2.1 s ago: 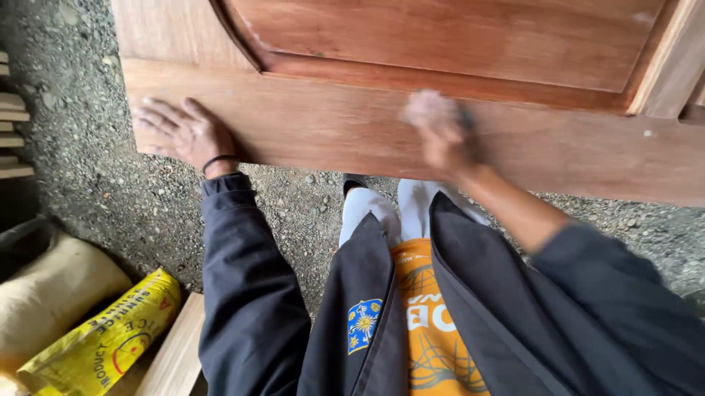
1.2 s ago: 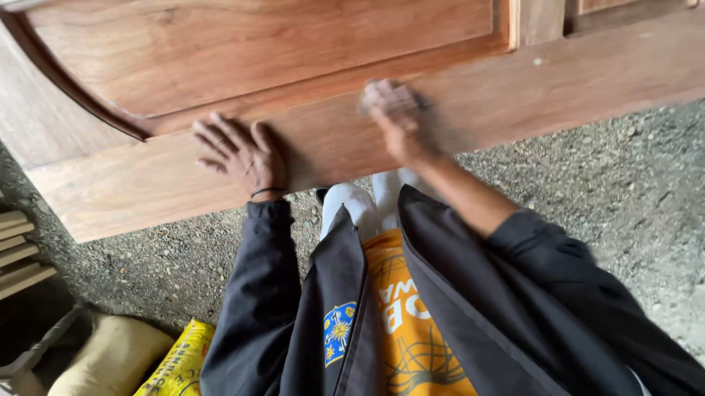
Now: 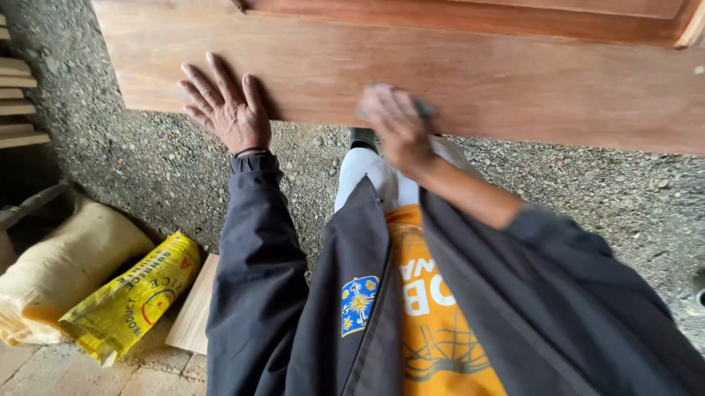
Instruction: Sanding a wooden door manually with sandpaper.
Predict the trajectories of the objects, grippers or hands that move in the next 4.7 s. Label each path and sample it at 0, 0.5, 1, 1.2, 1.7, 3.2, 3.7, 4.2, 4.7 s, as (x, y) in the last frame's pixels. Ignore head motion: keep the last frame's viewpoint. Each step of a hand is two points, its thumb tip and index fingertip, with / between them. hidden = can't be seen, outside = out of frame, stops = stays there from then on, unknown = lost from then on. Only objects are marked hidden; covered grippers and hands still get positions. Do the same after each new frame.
folded gray sandpaper: (401, 106) (497, 124) (142, 90) (264, 97) (136, 25) (338, 50) (553, 50) (555, 45) (612, 58)
left hand: (248, 76)/(209, 56) (149, 75)/(107, 76) (119, 103)/(122, 88) (119, 102)/(123, 86) (115, 105)/(121, 90) (170, 41)/(106, 44) (229, 26)/(180, 14) (376, 23)/outside (483, 60)/(470, 15)
right hand: (387, 124)/(368, 108) (489, 139)/(474, 119) (154, 109)/(120, 99) (259, 108)/(232, 104) (152, 40)/(114, 34) (328, 62)/(307, 42) (517, 54)/(510, 42) (525, 55)/(523, 38) (578, 70)/(583, 49)

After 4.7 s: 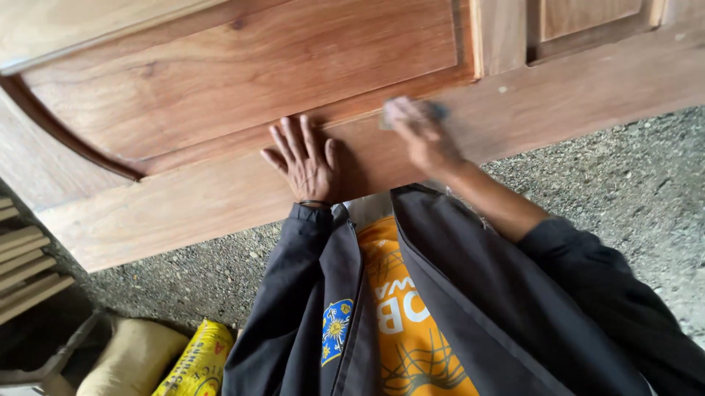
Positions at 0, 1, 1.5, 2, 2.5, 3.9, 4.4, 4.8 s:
folded gray sandpaper: (416, 114) outside (468, 93) (378, 113) (390, 107) (141, 181) (136, 169) (142, 172)
left hand: (331, 141)/(301, 118) (447, 130)/(443, 93) (379, 149)/(373, 122) (283, 158)/(257, 142) (136, 198)/(99, 205) (120, 196)/(77, 206) stops
right hand: (398, 130)/(390, 116) outside (472, 104)/(455, 95) (386, 115)/(372, 118) (396, 106)/(383, 108) (147, 180)/(145, 183) (137, 175)/(147, 170) (142, 174)/(146, 173)

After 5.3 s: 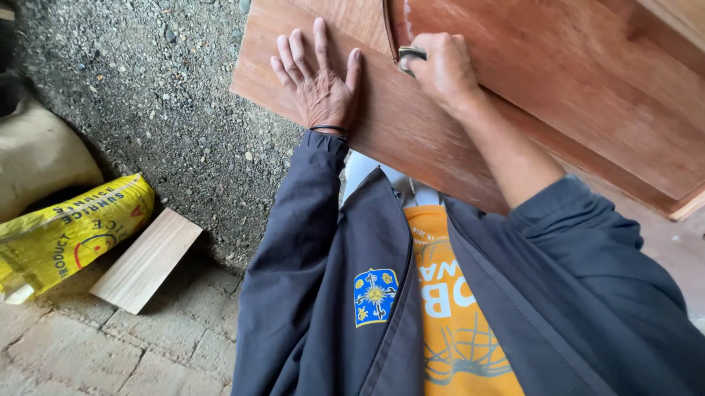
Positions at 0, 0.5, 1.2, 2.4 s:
folded gray sandpaper: (411, 57) (433, 76) (467, 95) (564, 165)
left hand: (356, 53)/(317, 25) (354, 55)/(315, 26) (443, 87)/(455, 78) (557, 154)/(553, 154)
right hand: (406, 63)/(409, 64) (436, 78)/(428, 73) (479, 109)/(485, 114) (619, 208)/(646, 224)

